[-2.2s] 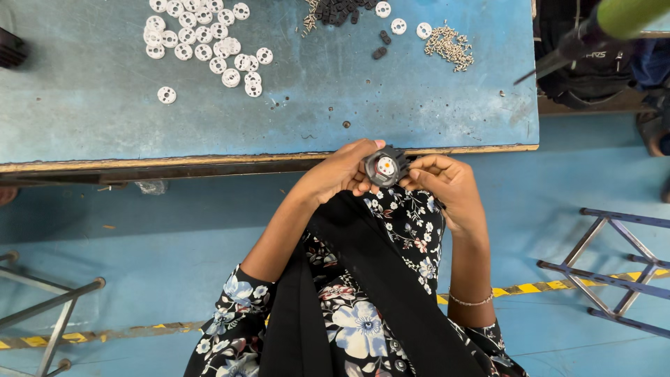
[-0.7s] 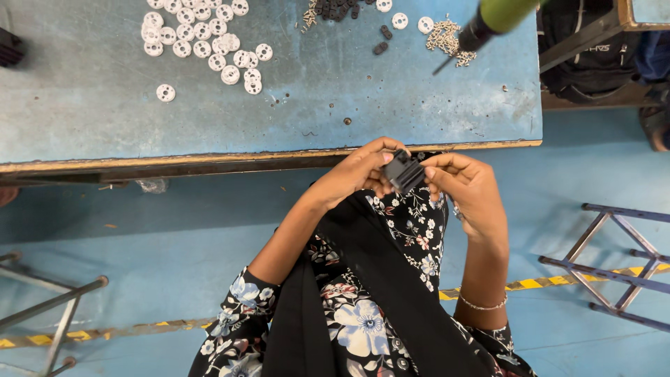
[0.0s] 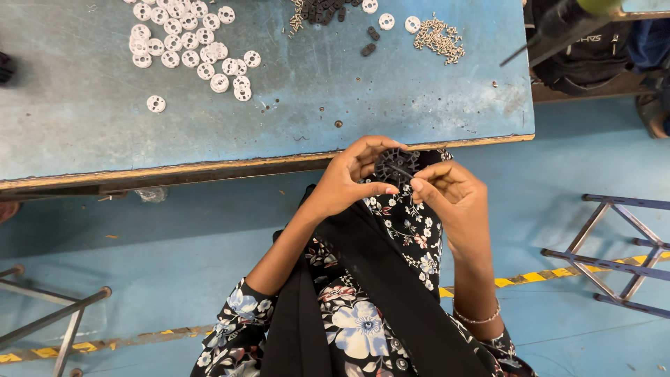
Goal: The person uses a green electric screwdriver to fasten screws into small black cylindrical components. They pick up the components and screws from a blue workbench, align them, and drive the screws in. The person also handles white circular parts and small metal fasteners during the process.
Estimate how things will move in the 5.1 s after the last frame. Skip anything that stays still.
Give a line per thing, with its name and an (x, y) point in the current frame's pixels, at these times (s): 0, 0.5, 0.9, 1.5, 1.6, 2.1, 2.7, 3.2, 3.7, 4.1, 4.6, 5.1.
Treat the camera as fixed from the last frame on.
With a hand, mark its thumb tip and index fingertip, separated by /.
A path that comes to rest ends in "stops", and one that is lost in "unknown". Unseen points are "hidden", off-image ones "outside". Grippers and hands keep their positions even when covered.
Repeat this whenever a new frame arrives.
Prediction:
black finned cylindrical housing: (397, 169) (397, 172) (373, 123) (373, 116) (375, 117) (375, 111) (384, 119) (384, 121) (373, 122) (377, 120) (380, 120) (382, 117)
small black plastic clip: hidden hidden hidden hidden hidden hidden hidden (391, 85) (379, 116) (383, 114) hidden hidden
left hand: (393, 192)/(395, 147) (391, 195)/(397, 151) (368, 139)/(376, 101) (375, 138)/(374, 112) (373, 137)/(377, 113) (381, 132)/(376, 109) (389, 138)/(387, 118) (387, 143)/(385, 117) (385, 140)/(375, 104) (383, 124)/(380, 115) (381, 120)/(378, 115) (382, 117)/(378, 114)
right hand: (417, 182)/(419, 177) (416, 186)/(420, 166) (384, 137)/(391, 111) (377, 135)/(387, 111) (383, 145)/(393, 113) (345, 3)/outside (352, 0)/outside (394, 93)/(396, 85) (390, 123)/(388, 116) (392, 115)/(400, 98) (476, 55)/(476, 50) (467, 48)/(473, 46)

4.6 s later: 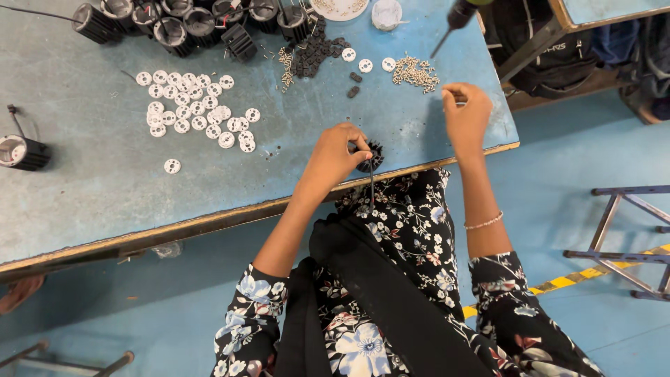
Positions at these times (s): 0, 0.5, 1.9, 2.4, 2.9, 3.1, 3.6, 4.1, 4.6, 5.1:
green electric screwdriver: (467, 7) (467, 7) (467, 7) (467, 7) (464, 44) (462, 59) (451, 66) (441, 69) (432, 60) (438, 57)
small metal screw: hidden (433, 88) (473, 125) (418, 106) (381, 138) (366, 151) stops
right hand: (442, 90)/(442, 86) (434, 85)/(439, 83) (469, 133)/(469, 128) (431, 101)/(440, 66) unknown

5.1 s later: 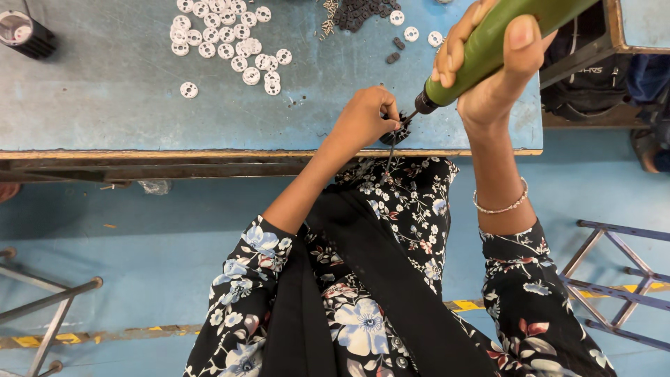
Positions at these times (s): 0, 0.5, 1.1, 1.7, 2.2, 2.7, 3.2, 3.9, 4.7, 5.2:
green electric screwdriver: (494, 44) (489, 38) (553, 26) (648, 27) (631, 16) (609, 33) (598, 20) (546, 30) (524, 28) (512, 29)
small metal screw: hidden hidden hidden hidden hidden (435, 99) (422, 102) (401, 119) stops
left hand: (397, 126)/(390, 121) (397, 126)/(392, 119) (400, 117)/(395, 113) (448, 61)/(447, 56) (457, 52)/(455, 43) (429, 104)/(421, 81) (421, 106)/(408, 80) (376, 142)/(400, 100) (390, 142)/(393, 117) (403, 148)/(403, 96)
right hand: (524, 32)/(478, 42) (499, 32)/(469, 30) (644, 15)/(529, 25) outside/(629, 21) outside/(608, 26) outside/(631, 17) outside/(597, 34) (580, 40)/(515, 30) (549, 32)/(493, 24) (529, 34)/(483, 28)

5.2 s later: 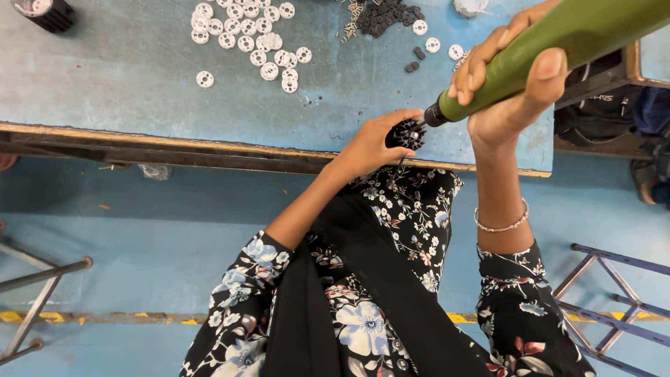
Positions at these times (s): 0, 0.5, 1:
green electric screwdriver: (534, 54) (529, 51) (519, 51)
right hand: (558, 60)/(509, 50) (566, 55)/(506, 45) (549, 51)/(494, 46)

